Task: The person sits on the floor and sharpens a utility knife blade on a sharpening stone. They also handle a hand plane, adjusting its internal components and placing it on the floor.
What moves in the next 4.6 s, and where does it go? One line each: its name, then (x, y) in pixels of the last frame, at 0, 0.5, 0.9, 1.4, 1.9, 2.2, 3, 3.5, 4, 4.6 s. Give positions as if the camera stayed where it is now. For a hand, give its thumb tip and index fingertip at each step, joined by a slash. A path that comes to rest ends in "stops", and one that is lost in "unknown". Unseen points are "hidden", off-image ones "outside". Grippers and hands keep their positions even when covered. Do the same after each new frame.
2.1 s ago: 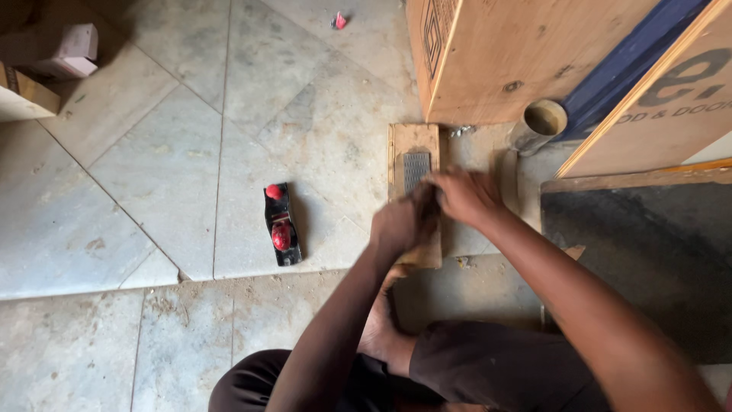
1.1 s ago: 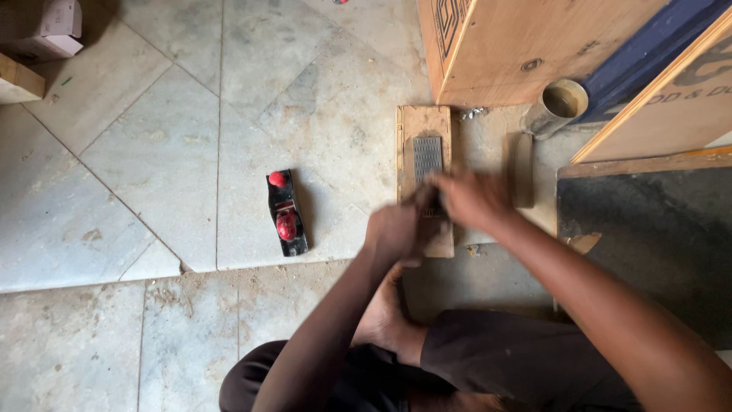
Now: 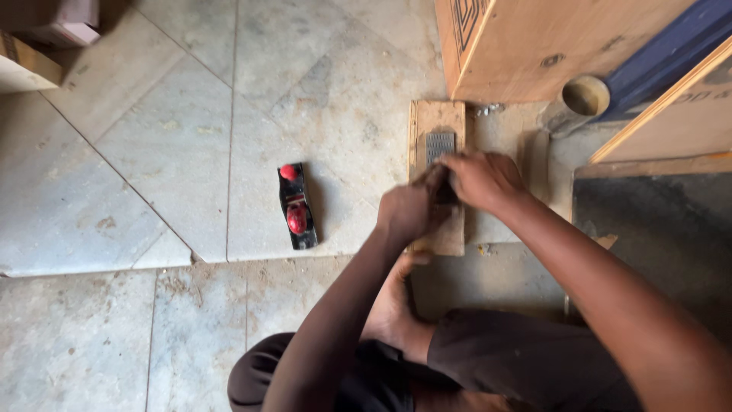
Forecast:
orange plane blade: (444, 180) (449, 184) (451, 214) (455, 207) (455, 205) (454, 168) (451, 209) (445, 211) (447, 205) (442, 205)
left hand: (450, 215)/(437, 166) (453, 223)/(440, 170) (457, 251)/(446, 197) (457, 244)/(449, 191) (462, 240)/(448, 189) (466, 196)/(451, 159) (457, 249)/(444, 188) (448, 255)/(437, 203) (454, 249)/(437, 194) (450, 238)/(437, 187)
right hand: (462, 179)/(444, 160) (468, 184)/(447, 167) (470, 213)/(450, 194) (475, 205)/(455, 185) (474, 203)/(456, 183) (467, 169)/(451, 152) (471, 210)/(449, 188) (466, 213)/(442, 190) (460, 207)/(442, 187) (464, 204)/(441, 183)

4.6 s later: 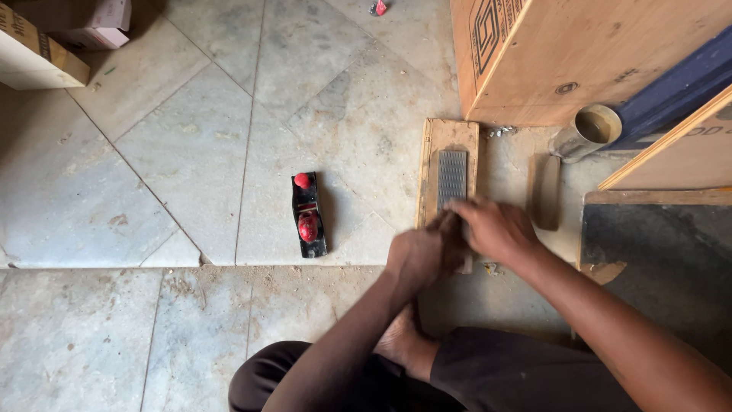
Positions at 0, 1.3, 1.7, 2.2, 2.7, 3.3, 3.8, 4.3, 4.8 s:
orange plane blade: (454, 224) (459, 188) (463, 200) (463, 205) (464, 208) (466, 203) (463, 194) (461, 201) (462, 207)
left hand: (460, 257)/(450, 206) (467, 211)/(458, 178) (469, 226)/(458, 187) (470, 233)/(459, 191) (469, 242)/(456, 199) (475, 232)/(459, 202) (475, 229)/(461, 181) (472, 235)/(457, 187) (474, 241)/(458, 195)
right hand: (475, 224)/(453, 202) (475, 190)/(457, 174) (480, 198)/(458, 179) (478, 208)/(460, 188) (483, 210)/(462, 191) (477, 204)/(462, 186) (479, 194)/(462, 174) (477, 201)/(458, 182) (483, 212)/(462, 190)

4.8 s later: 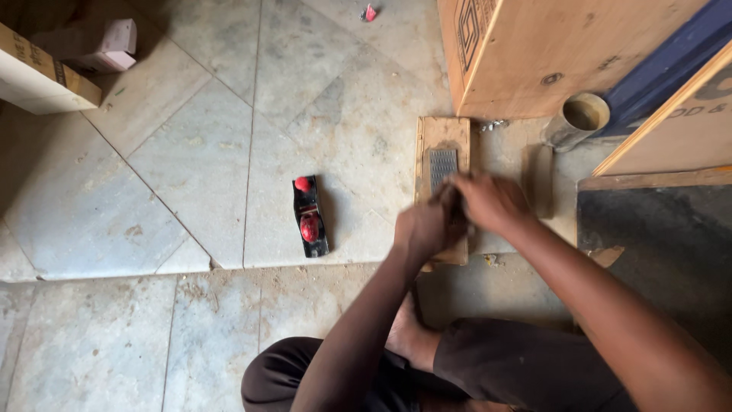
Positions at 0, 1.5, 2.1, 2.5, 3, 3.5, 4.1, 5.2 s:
orange plane blade: (454, 198) (450, 226) (449, 203) (451, 225) (450, 226) (453, 225) (455, 215) (450, 208)
left hand: (467, 231)/(450, 187) (452, 255)/(448, 212) (453, 228)/(445, 198) (452, 256)/(446, 210) (449, 242)/(448, 206) (455, 251)/(453, 207) (454, 247)/(449, 204) (446, 228)/(450, 201)
right hand: (475, 202)/(454, 182) (465, 228)/(448, 207) (472, 204)/(453, 187) (466, 227)/(452, 201) (466, 225)/(451, 203) (471, 225)/(454, 205) (475, 218)/(455, 196) (468, 212)/(448, 191)

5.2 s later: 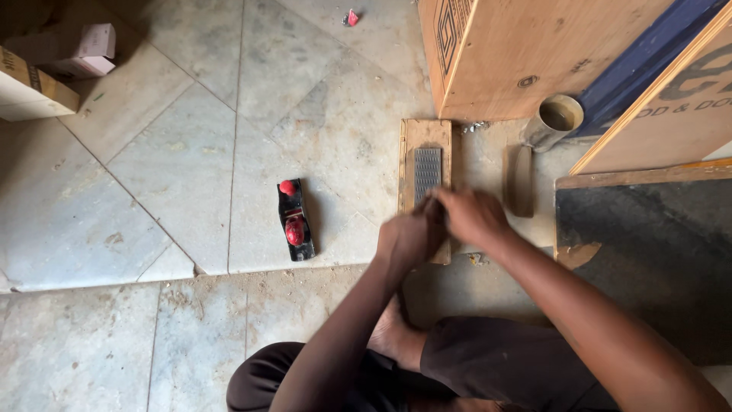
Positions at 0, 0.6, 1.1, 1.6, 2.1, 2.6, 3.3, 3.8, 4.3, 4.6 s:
orange plane blade: (438, 211) (438, 193) (438, 193) (441, 200) (471, 216) (498, 285) (500, 301) (487, 296) (479, 293) (465, 280)
left hand: (435, 230)/(438, 204) (446, 213)/(437, 180) (443, 219)/(433, 192) (442, 218)/(433, 192) (441, 218)/(435, 204) (465, 273)/(474, 266) (462, 286)/(477, 269) (452, 269)/(464, 261) (448, 282)/(461, 268) (435, 259)/(441, 256)
right hand: (456, 214)/(436, 193) (455, 196)/(438, 182) (449, 195)/(435, 182) (460, 198)/(439, 182) (483, 199)/(460, 203) (525, 268)/(484, 250) (524, 271)/(478, 252) (513, 280)/(474, 251) (504, 280)/(471, 258) (493, 267)/(458, 249)

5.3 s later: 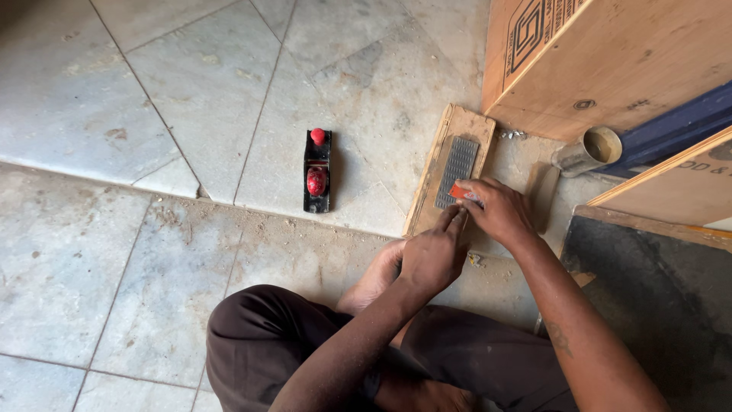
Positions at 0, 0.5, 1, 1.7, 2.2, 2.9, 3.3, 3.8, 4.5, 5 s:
orange plane blade: (462, 193) (462, 190) (466, 177) (462, 192) (465, 179) (469, 189) (469, 200) (475, 166) (476, 173) (473, 181)
grey sharpening stone: (457, 172) (457, 172) (457, 172) (457, 172) (457, 172) (457, 172) (456, 177) (467, 159) (466, 163) (469, 157)
left hand: (465, 248)/(460, 212) (457, 224)/(451, 188) (456, 209)/(460, 167) (458, 222)/(458, 183) (458, 210)/(458, 168) (464, 205)/(469, 175) (463, 210)/(471, 191) (470, 201)/(476, 168) (454, 206)/(455, 170) (451, 202)/(471, 168)
right hand: (461, 202)/(459, 182) (468, 196)/(458, 176) (477, 180)/(463, 161) (478, 201)/(463, 176) (484, 189)/(466, 164) (489, 192)/(468, 171) (489, 216)/(472, 186) (485, 176)/(481, 162) (474, 181)/(477, 170) (473, 192)/(473, 177)

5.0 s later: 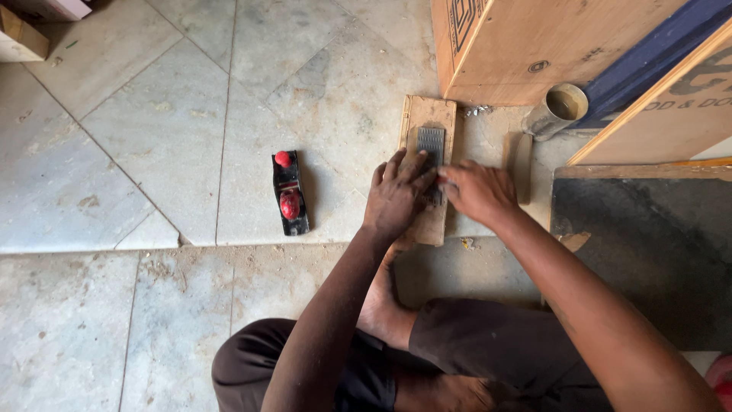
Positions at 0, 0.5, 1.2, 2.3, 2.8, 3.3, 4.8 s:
orange plane blade: (441, 181) (439, 180) (439, 154) (436, 162) (437, 170) (436, 172) (432, 184)
left hand: (424, 206)/(436, 169) (427, 214)/(436, 171) (443, 210)/(435, 147) (443, 217)/(434, 153) (442, 222)/(436, 159) (432, 229)/(433, 161) (430, 242)/(431, 174)
right hand: (444, 192)/(442, 175) (442, 190)/(440, 175) (441, 161)/(439, 147) (440, 170)/(437, 153) (442, 176)/(436, 160) (442, 177)/(437, 163) (439, 191)/(439, 183)

